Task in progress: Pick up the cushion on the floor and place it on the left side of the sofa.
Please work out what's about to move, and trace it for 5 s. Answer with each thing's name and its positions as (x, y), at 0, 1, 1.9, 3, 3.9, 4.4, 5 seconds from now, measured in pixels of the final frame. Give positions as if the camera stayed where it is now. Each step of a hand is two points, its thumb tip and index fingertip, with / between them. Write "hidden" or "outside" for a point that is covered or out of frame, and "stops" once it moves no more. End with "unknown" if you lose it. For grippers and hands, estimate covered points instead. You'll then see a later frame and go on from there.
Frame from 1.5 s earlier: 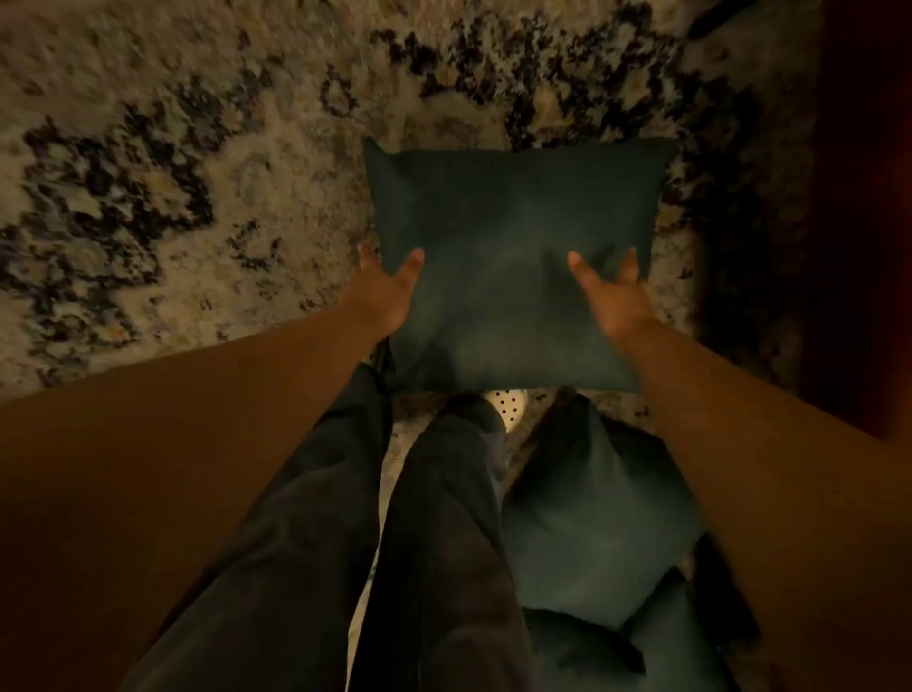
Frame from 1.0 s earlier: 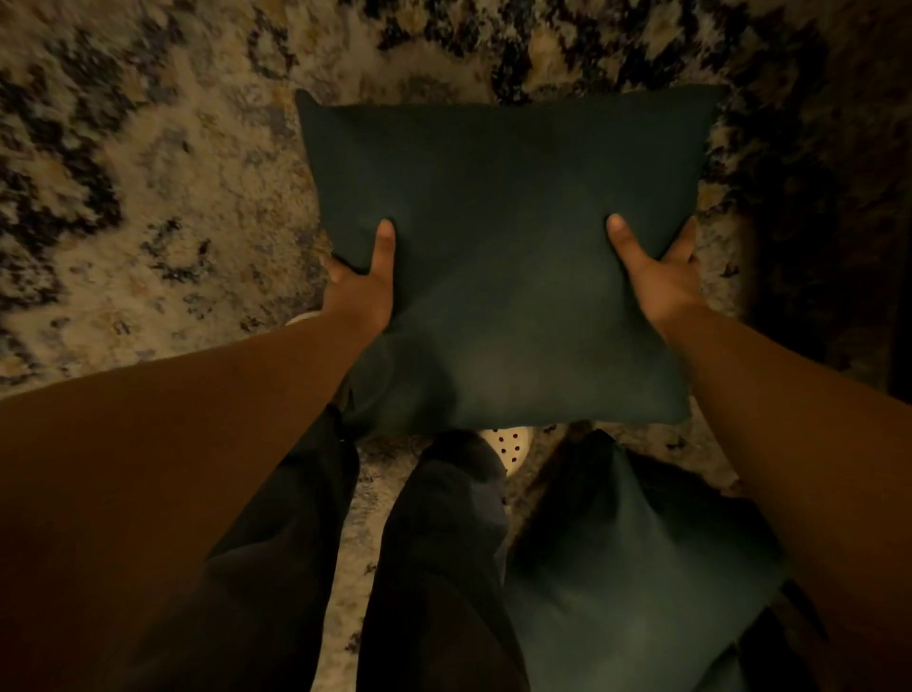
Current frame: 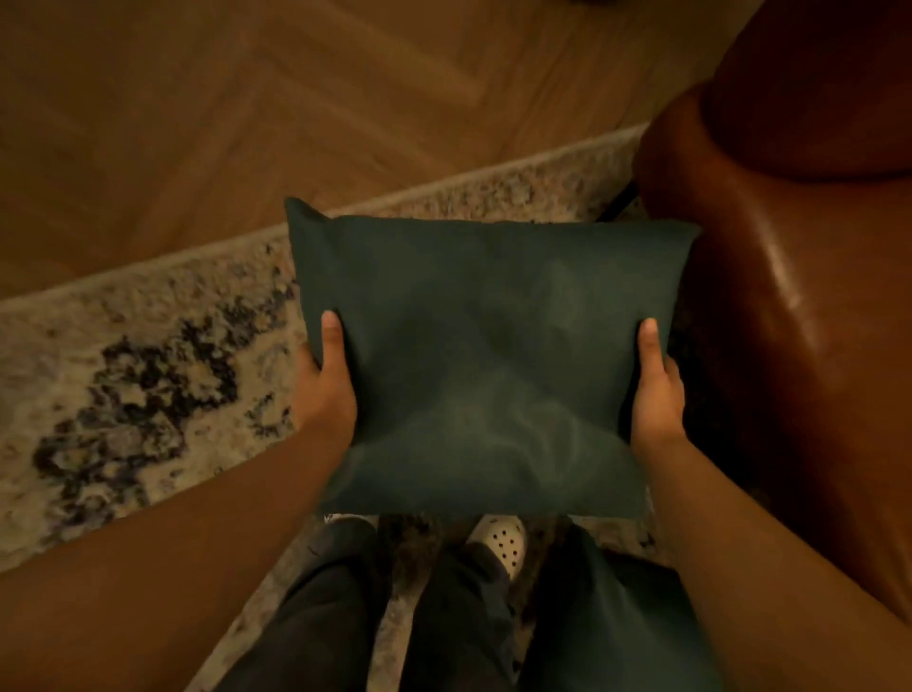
teal square cushion: (487, 365) outside outside outside outside outside outside

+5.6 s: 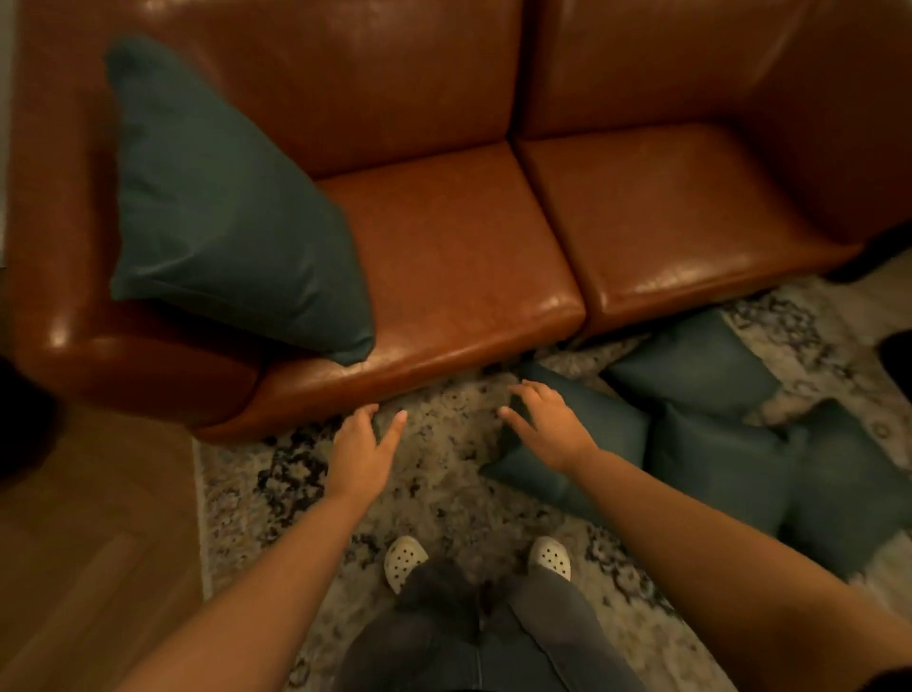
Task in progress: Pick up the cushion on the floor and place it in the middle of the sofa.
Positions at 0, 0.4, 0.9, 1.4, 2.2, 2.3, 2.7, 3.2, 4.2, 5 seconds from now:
teal square cushion: (573, 442) (573, 442) (573, 442) (573, 442) (569, 441) (567, 444) (564, 449) (593, 437) (423, 210) (531, 70)
left hand: (401, 411)/(373, 404) (495, 460)/(463, 443) (554, 489)/(528, 464) (562, 447)/(530, 432) (538, 396)/(513, 412) (524, 399)/(503, 414) (528, 403)/(494, 418) (539, 395)/(520, 417) (141, 147)/(170, 178) outside
right hand: (503, 408)/(510, 386) (567, 465)/(570, 450) (612, 492)/(620, 483) (625, 461)/(645, 471) (633, 444)/(635, 461) (636, 446)/(633, 461) (641, 446)/(634, 454) (688, 431)/(686, 429) (593, 283)/(629, 191) outside/(633, 5)

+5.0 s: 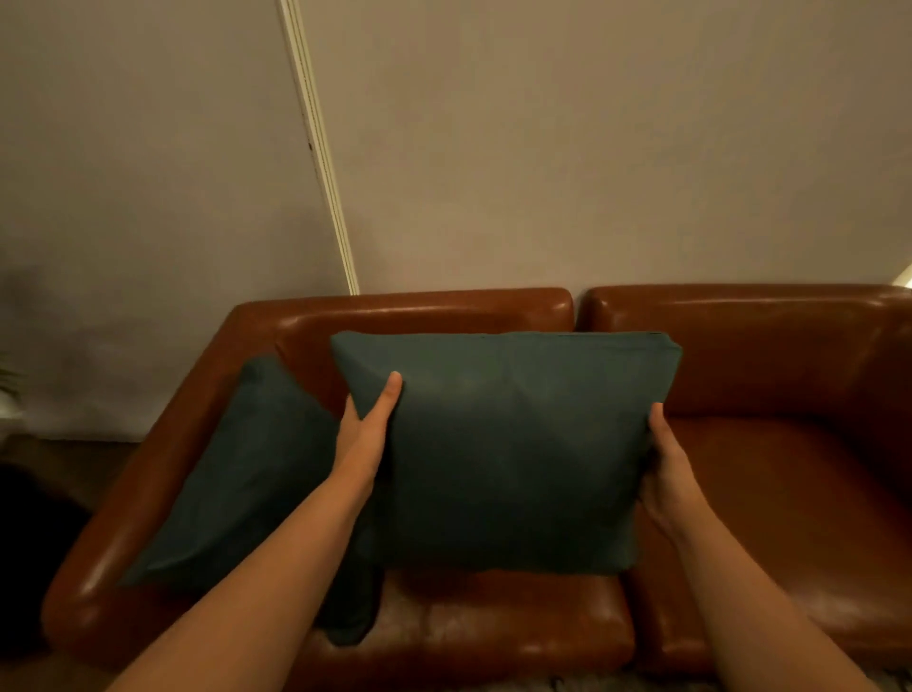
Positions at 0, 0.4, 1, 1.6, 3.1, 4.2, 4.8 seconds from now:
teal square cushion: (507, 451) (502, 375) (433, 352) (433, 404) stops
left hand: (396, 375)/(375, 370) (408, 315)/(393, 314) (344, 308)/(334, 306) (362, 343)/(342, 342) (386, 359)/(354, 364) (450, 535)/(433, 487) outside
right hand: (645, 407)/(608, 408) (589, 320)/(592, 321) (481, 285)/(497, 300) (474, 335)/(487, 349) (492, 365)/(513, 365) (560, 548)/(573, 514) outside

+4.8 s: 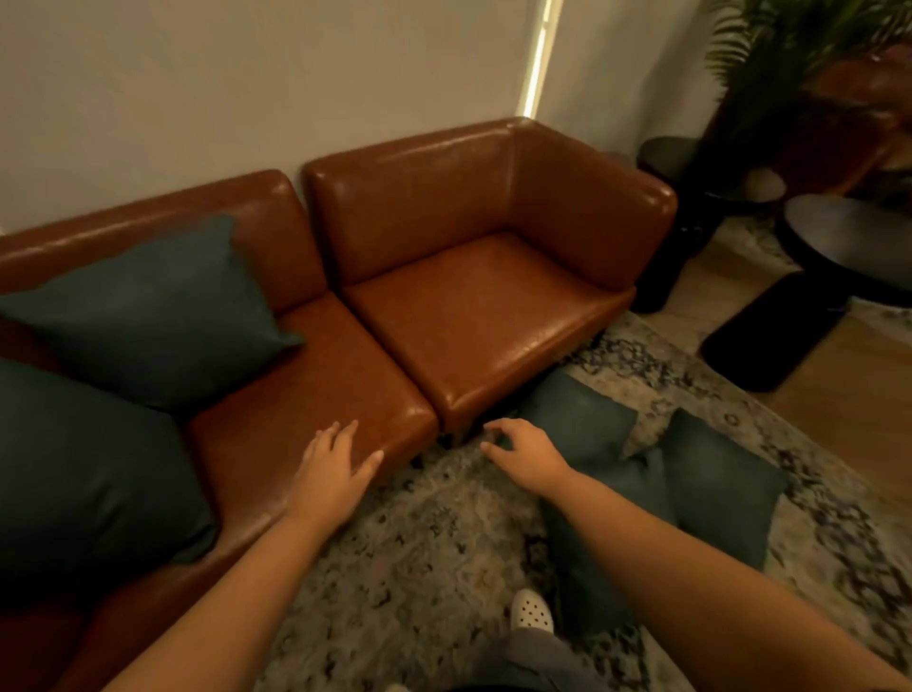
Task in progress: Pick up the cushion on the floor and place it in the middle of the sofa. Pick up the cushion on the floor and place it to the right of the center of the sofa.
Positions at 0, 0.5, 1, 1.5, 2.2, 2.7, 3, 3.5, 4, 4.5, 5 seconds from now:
teal square cushion: (606, 539) (606, 539) (606, 539) (606, 539) (606, 539) (599, 538) (599, 533) (610, 525) (627, 453) (629, 374) (524, 306)
left hand: (379, 448)/(353, 415) (513, 411)/(487, 387) (595, 417)/(567, 399) (626, 435)/(600, 419) (594, 465)/(572, 456) (594, 496)/(553, 475) (592, 495)/(555, 476) (590, 484)/(562, 477) (602, 401)/(585, 395) (564, 306)/(548, 308) (429, 255)/(413, 259)
right hand: (480, 442)/(485, 424) (600, 444)/(599, 436) (671, 442)/(666, 439) (700, 468)/(698, 468) (654, 481)/(665, 484) (626, 475)/(659, 481) (626, 473)/(650, 483) (650, 472)/(673, 490) (696, 432)/(713, 454) (710, 355)/(720, 374) (593, 267)/(606, 279)

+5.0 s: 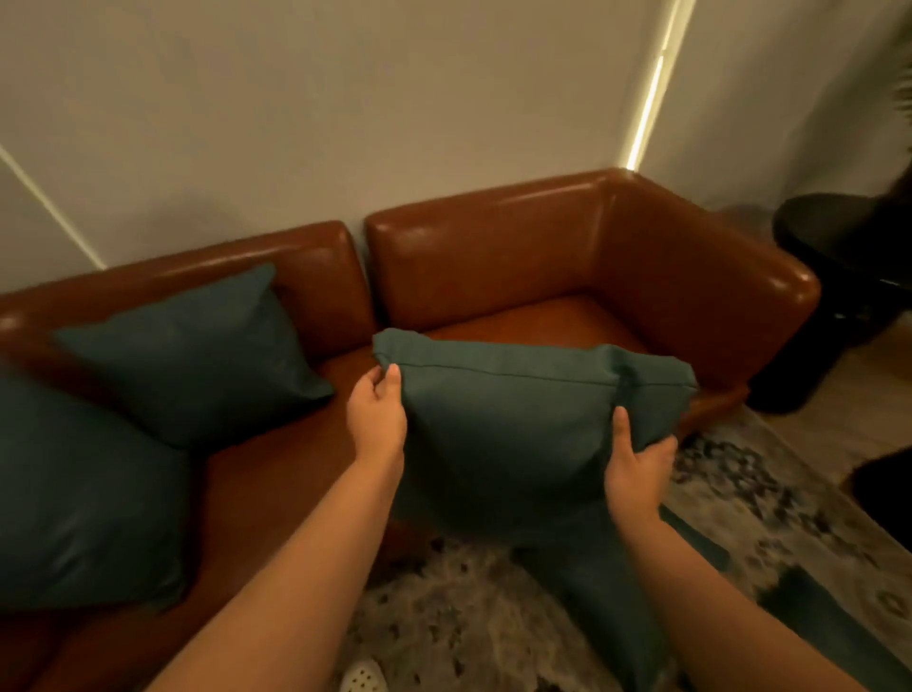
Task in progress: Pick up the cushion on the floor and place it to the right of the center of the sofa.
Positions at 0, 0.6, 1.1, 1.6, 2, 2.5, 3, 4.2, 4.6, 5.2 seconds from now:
teal square cushion: (520, 439) (374, 391) (400, 350) (376, 300) (386, 313) (387, 303) (407, 306) (400, 333) stops
left hand: (392, 365)/(384, 362) (216, 283)/(220, 298) (295, 228)/(281, 242) (383, 196)/(367, 201) (386, 199)/(376, 207) (256, 289)/(240, 332) (276, 260)/(280, 275) (295, 276)/(295, 289) (297, 276)/(293, 290) (311, 262)/(294, 281)
right hand: (623, 408)/(650, 420) (452, 324)/(476, 341) (472, 305)/(491, 327) (378, 242)/(400, 204) (377, 239)/(391, 231) (372, 200)/(388, 184) (419, 219)/(432, 193) (455, 230)/(461, 234) (449, 232)/(449, 228) (428, 239)/(460, 228)

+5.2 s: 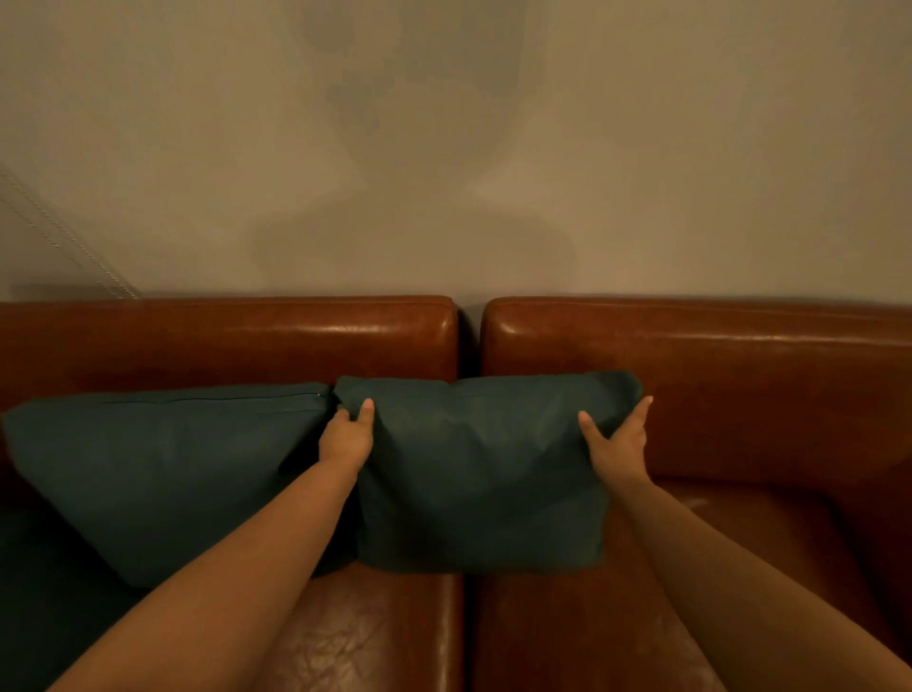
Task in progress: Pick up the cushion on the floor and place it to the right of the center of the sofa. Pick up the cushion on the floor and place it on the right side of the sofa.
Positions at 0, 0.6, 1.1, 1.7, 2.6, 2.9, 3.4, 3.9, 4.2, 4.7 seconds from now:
teal square cushion: (482, 474) (481, 468) (482, 452) stops
left hand: (370, 399)/(343, 407) (396, 466)/(347, 445) (427, 568)/(383, 494) (378, 659)/(340, 547) outside outside unknown
right hand: (580, 413)/(647, 399) (566, 461)/(628, 427) (567, 529)/(581, 485) (585, 683)/(583, 600) outside unknown

